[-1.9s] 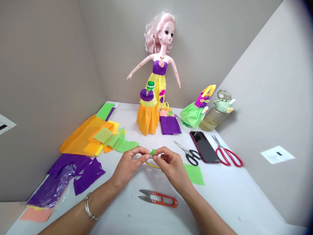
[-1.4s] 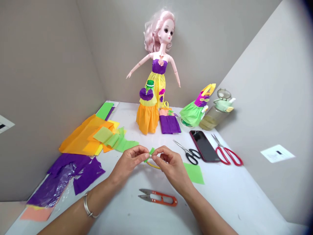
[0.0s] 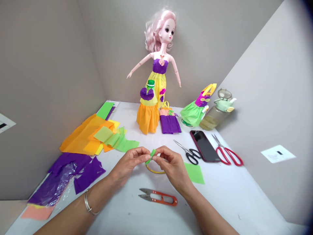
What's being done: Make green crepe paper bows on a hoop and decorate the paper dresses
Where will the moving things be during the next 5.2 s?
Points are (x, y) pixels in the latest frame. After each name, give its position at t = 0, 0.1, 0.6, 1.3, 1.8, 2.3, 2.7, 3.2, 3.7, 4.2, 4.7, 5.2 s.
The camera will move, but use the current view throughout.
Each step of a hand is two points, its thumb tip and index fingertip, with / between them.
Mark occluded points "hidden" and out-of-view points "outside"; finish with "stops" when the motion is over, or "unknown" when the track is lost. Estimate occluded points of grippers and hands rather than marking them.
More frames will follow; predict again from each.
small green crepe paper bow: (151, 156) (151, 156) (151, 157) (152, 155) (153, 154) (152, 155) (153, 155) (155, 155) (151, 155) (145, 149) (144, 148) (143, 145)
thin yellowish tape ring: (156, 164) (156, 165) (157, 165) (158, 164) (159, 164) (157, 165) (157, 163) (159, 165) (157, 163) (151, 159) (152, 158) (154, 146)
orange thread snips: (159, 197) (159, 197) (159, 197) (159, 197) (159, 197) (159, 197) (159, 197) (159, 197) (159, 197) (155, 197) (167, 169) (154, 156)
left hand: (151, 156)/(150, 157) (151, 157)/(150, 158) (152, 156)/(149, 157) (151, 155)/(149, 158) (151, 157)/(151, 159) (149, 155)/(149, 157) (150, 156)/(150, 158) (152, 159)/(151, 160) (149, 156)/(147, 159) (145, 149)/(143, 152) (146, 147)/(143, 149) (144, 144)/(142, 146)
right hand: (154, 157)/(154, 159) (154, 157)/(154, 157) (154, 157)/(154, 158) (155, 156)/(154, 158) (155, 156)/(154, 158) (155, 157)/(154, 159) (155, 157)/(153, 153) (154, 157)/(154, 158) (156, 155)/(155, 156) (167, 203)/(159, 198) (171, 177)/(162, 171) (155, 154)/(149, 161)

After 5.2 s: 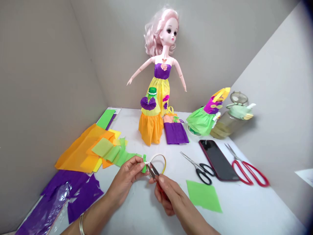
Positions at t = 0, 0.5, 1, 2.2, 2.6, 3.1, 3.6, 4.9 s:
small green crepe paper bow: (144, 164) (146, 165) (146, 165) (154, 180) (154, 182) (155, 183) (155, 178) (157, 180)
orange thread snips: (157, 179) (156, 185) (155, 183) (154, 225) stops
left hand: (145, 163)/(144, 165) (146, 163)/(145, 166) (146, 164)/(146, 166) (154, 180)/(152, 184) (144, 178)/(153, 178) (147, 181)/(158, 180) (156, 182)/(153, 184) (152, 181)/(152, 182)
right hand: (159, 177)/(152, 184) (155, 170)/(147, 181) (153, 171)/(147, 181) (155, 180)/(157, 185) (161, 173)/(156, 171) (156, 187)/(156, 174) (158, 185)/(159, 170) (159, 183)/(161, 171)

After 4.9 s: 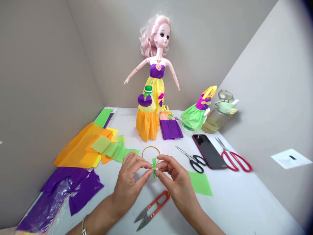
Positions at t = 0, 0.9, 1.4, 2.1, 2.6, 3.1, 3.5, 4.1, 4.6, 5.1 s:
right hand: (156, 170)/(158, 160) (155, 172)/(156, 161) (154, 171)/(156, 163) (154, 172)/(156, 171) (154, 172)/(155, 172) (155, 173)/(155, 173) (156, 174)/(155, 173) (158, 174)/(154, 176) stops

